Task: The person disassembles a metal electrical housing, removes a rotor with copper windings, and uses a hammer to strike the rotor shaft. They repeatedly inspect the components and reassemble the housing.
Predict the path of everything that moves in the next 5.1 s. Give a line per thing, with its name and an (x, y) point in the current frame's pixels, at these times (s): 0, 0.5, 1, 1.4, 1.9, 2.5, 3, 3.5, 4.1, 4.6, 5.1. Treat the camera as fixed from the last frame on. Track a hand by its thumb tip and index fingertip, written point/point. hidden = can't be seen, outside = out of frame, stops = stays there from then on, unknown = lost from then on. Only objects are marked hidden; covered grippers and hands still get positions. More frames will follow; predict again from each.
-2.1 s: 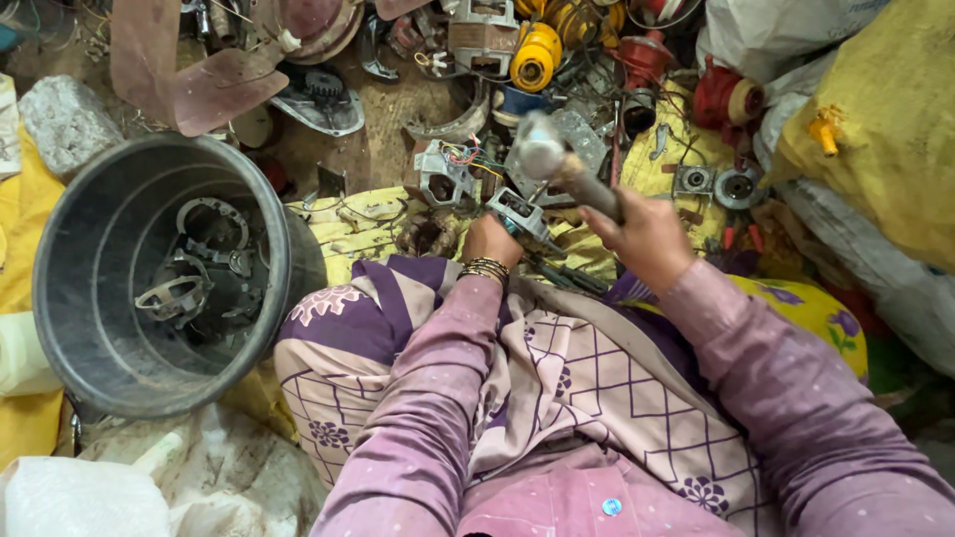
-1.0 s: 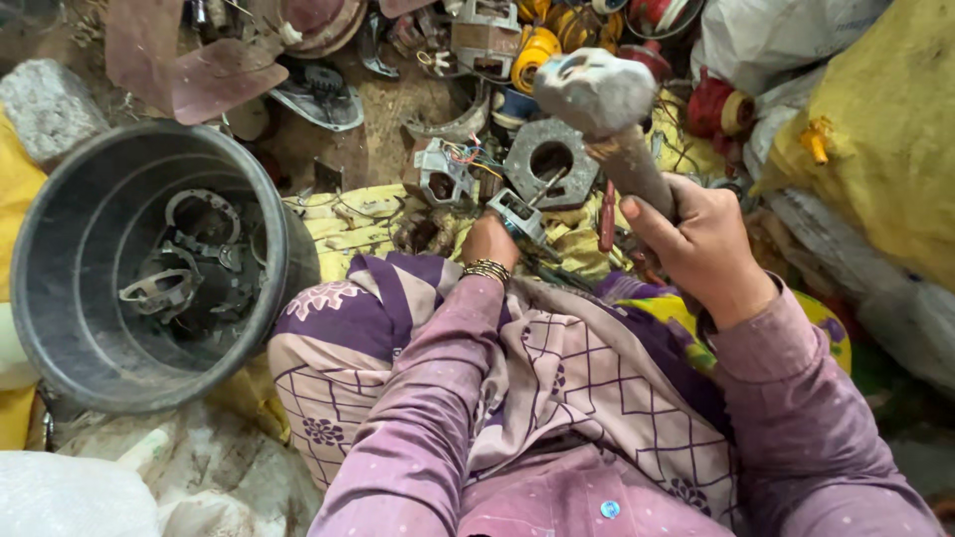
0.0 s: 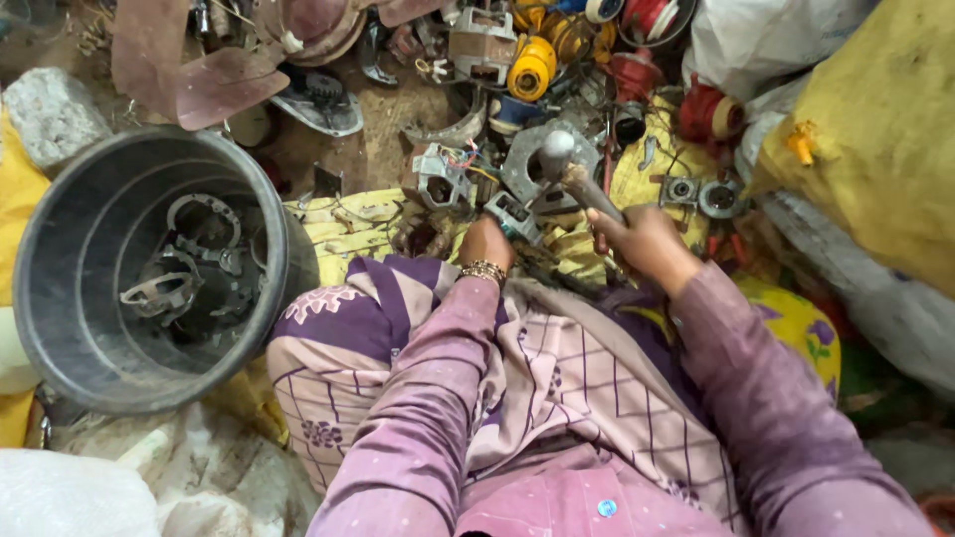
hammer with wooden handle: (589, 191) (577, 206) (590, 182) (603, 195) (590, 188) (581, 204) (609, 181) (626, 167) (638, 162) (610, 178) (586, 213)
left hand: (498, 235)/(497, 231) (498, 235)/(498, 230) (503, 240)/(499, 234) (523, 253)/(492, 229) (518, 246)/(500, 237) (520, 247)/(485, 218) (519, 253)/(509, 258) (518, 251)/(518, 258) (518, 250)/(518, 258) (518, 252)/(517, 258) (527, 253)/(509, 250)
right hand: (590, 217)/(605, 247) (571, 225)/(597, 237) (583, 216)/(606, 235) (605, 216)/(614, 248) (606, 219)/(610, 242) (592, 224)/(613, 251) (610, 215)/(625, 212) (627, 211)/(640, 209) (635, 208)/(649, 219) (624, 216)/(632, 244) (594, 241)/(627, 264)

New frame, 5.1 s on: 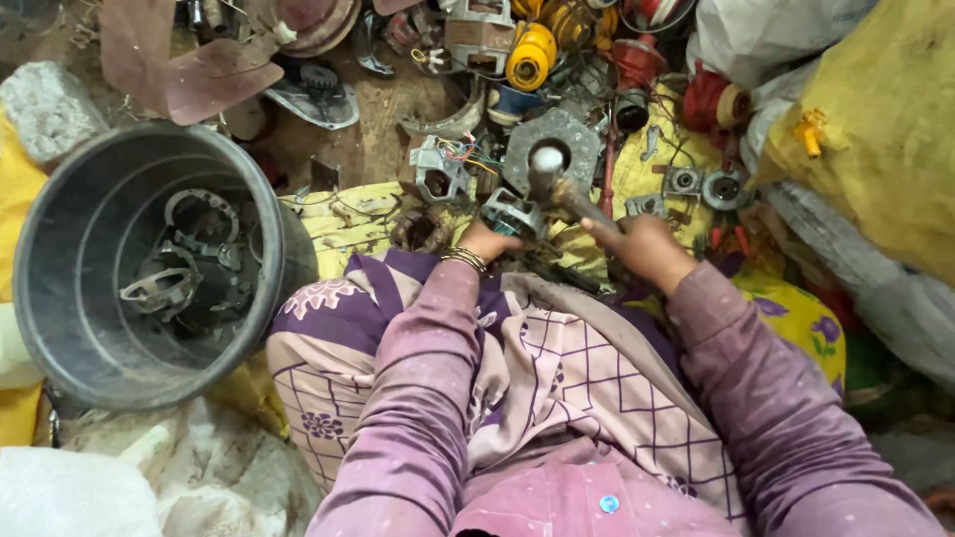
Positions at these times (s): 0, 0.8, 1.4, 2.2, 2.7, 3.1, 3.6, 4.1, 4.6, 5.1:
hammer with wooden handle: (579, 201) (590, 178) (587, 168) (567, 203) (563, 193) (587, 170) (577, 188) (601, 189) (701, 220) (701, 220)
teal rotor with shaft and metal housing: (512, 215) (511, 215) (512, 214) (509, 212) (513, 211) (514, 207) (511, 214) (512, 211) (547, 225) (553, 341)
left hand: (521, 243)/(503, 240) (516, 250)/(502, 246) (516, 250)/(503, 249) (510, 235)/(491, 231) (511, 235)/(490, 230) (505, 237)/(490, 231) (506, 236)/(489, 232) (503, 235)/(489, 228) (550, 257)/(536, 219) (564, 347)/(551, 305)
right hand: (587, 230)/(621, 252) (597, 216)/(614, 227) (595, 214)/(612, 224) (565, 225)/(601, 233) (569, 228)/(597, 237) (599, 226)/(614, 234) (586, 227)/(620, 249) (603, 211)/(623, 235) (638, 298)/(674, 199) (518, 423)/(578, 291)

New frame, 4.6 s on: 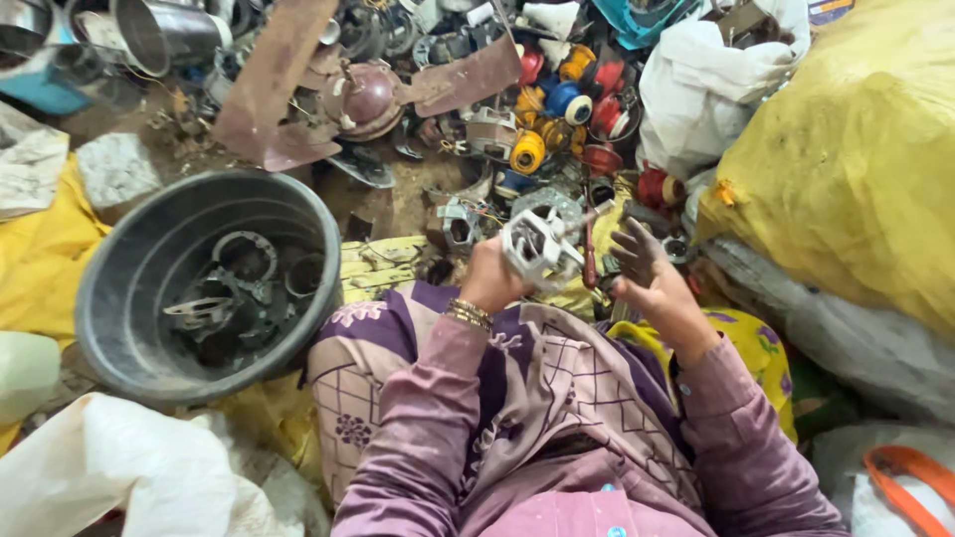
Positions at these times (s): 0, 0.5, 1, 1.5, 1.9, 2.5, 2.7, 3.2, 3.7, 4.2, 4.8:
teal rotor with shaft and metal housing: (539, 248) (551, 321) (572, 363) (575, 364) (569, 395) (598, 345) (634, 375) (620, 361) (612, 328) (601, 347) (587, 352)
left hand: (543, 271)/(530, 245) (559, 331)/(547, 299) (563, 404)/(558, 348) (558, 378)/(529, 344) (536, 445)/(572, 390) (582, 394)/(596, 335) (600, 434)/(637, 362) (610, 399)/(616, 357) (551, 353)/(532, 339) (631, 401)/(604, 331) (608, 375)/(599, 327)
right hand: (610, 288)/(628, 226) (529, 380)/(567, 279) (553, 428)/(618, 302) (554, 432)/(617, 290) (592, 477)/(610, 300) (623, 410)/(632, 266) (684, 451)/(665, 274) (657, 431)/(641, 279) (671, 290)/(605, 279) (634, 298)/(573, 290) (623, 307)/(565, 303)

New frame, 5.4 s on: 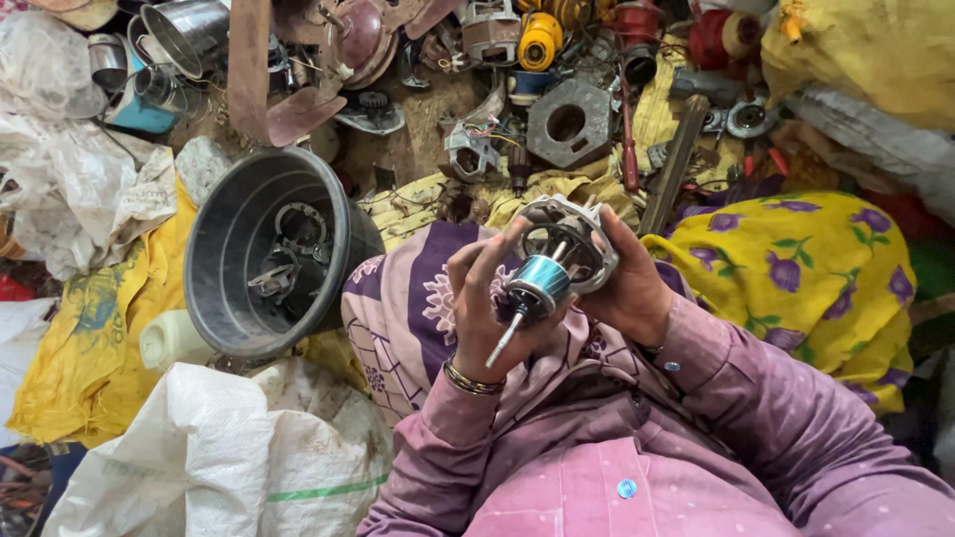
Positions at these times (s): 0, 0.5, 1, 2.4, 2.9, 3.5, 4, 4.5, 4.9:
teal rotor with shaft and metal housing: (554, 264) (551, 260) (551, 262) (546, 277) (550, 278) (548, 280) (550, 273) (533, 270) (517, 269)
left hand: (568, 292)/(499, 233) (573, 295)/(491, 234) (574, 297)/(488, 235) (567, 312)/(492, 272) (573, 321)/(496, 282) (573, 323)/(506, 275) (549, 301)/(515, 274) (554, 302)/(500, 253) (534, 291)/(485, 252)
right hand: (610, 204)/(547, 209) (609, 202)/(544, 210) (610, 202)/(542, 211) (599, 224)/(538, 232) (601, 221)/(536, 236) (596, 227)/(534, 238) (604, 221)/(543, 226) (603, 222)/(527, 234) (580, 263)/(513, 248)

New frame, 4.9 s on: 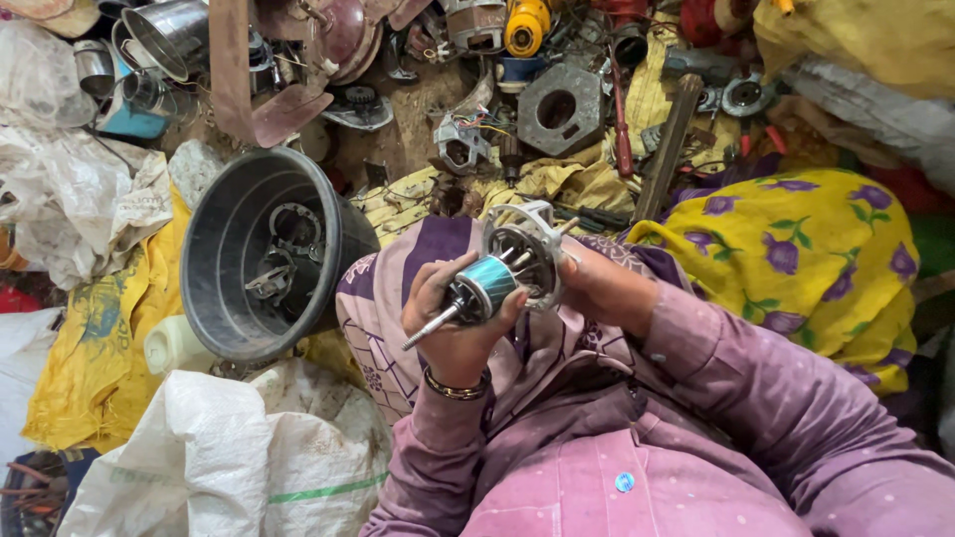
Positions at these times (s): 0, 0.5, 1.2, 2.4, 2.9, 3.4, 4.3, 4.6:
teal rotor with shaft and metal housing: (507, 270) (528, 254) (527, 267) (537, 297) (547, 362) (539, 274) (559, 333) (546, 264)
left hand: (525, 293)/(473, 255) (474, 262)/(504, 258) (521, 276)/(501, 247) (555, 349)/(544, 297) (546, 405)/(587, 361) (561, 300)/(537, 262) (558, 373)/(586, 335) (559, 316)/(530, 274)
right hand: (571, 261)/(504, 246) (533, 318)/(536, 196) (515, 339)/(522, 216) (552, 368)/(520, 239) (608, 416)/(507, 308) (545, 325)/(531, 228) (621, 355)/(529, 275) (554, 302)/(543, 220)

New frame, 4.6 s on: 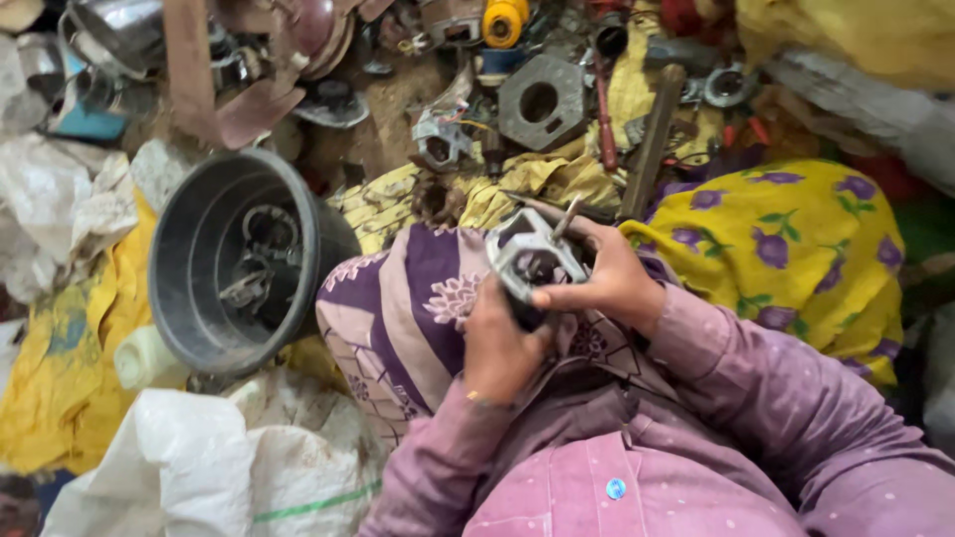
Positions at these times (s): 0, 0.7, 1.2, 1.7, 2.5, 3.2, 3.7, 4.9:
teal rotor with shaft and metal housing: (534, 263) (532, 250) (559, 245) (561, 251) (572, 222) (511, 215) stops
metal motor end housing with coloured wires: (440, 142) (440, 142) (440, 142) (440, 142) (440, 142) (453, 149) (412, 118) (408, 143)
left hand: (549, 316)/(518, 273) (535, 291)/(499, 256) (504, 309)/(514, 270) (524, 296)/(542, 277) (562, 272)/(545, 237) (481, 180)/(455, 117) (399, 129)/(405, 131) (420, 140)/(397, 133)
right hand: (542, 307)/(531, 219) (557, 247)/(541, 204) (604, 191)/(562, 205) (607, 194)/(564, 209) (616, 178)/(577, 189) (555, 226)/(559, 216) (561, 220)/(563, 214) (561, 233)/(567, 226)

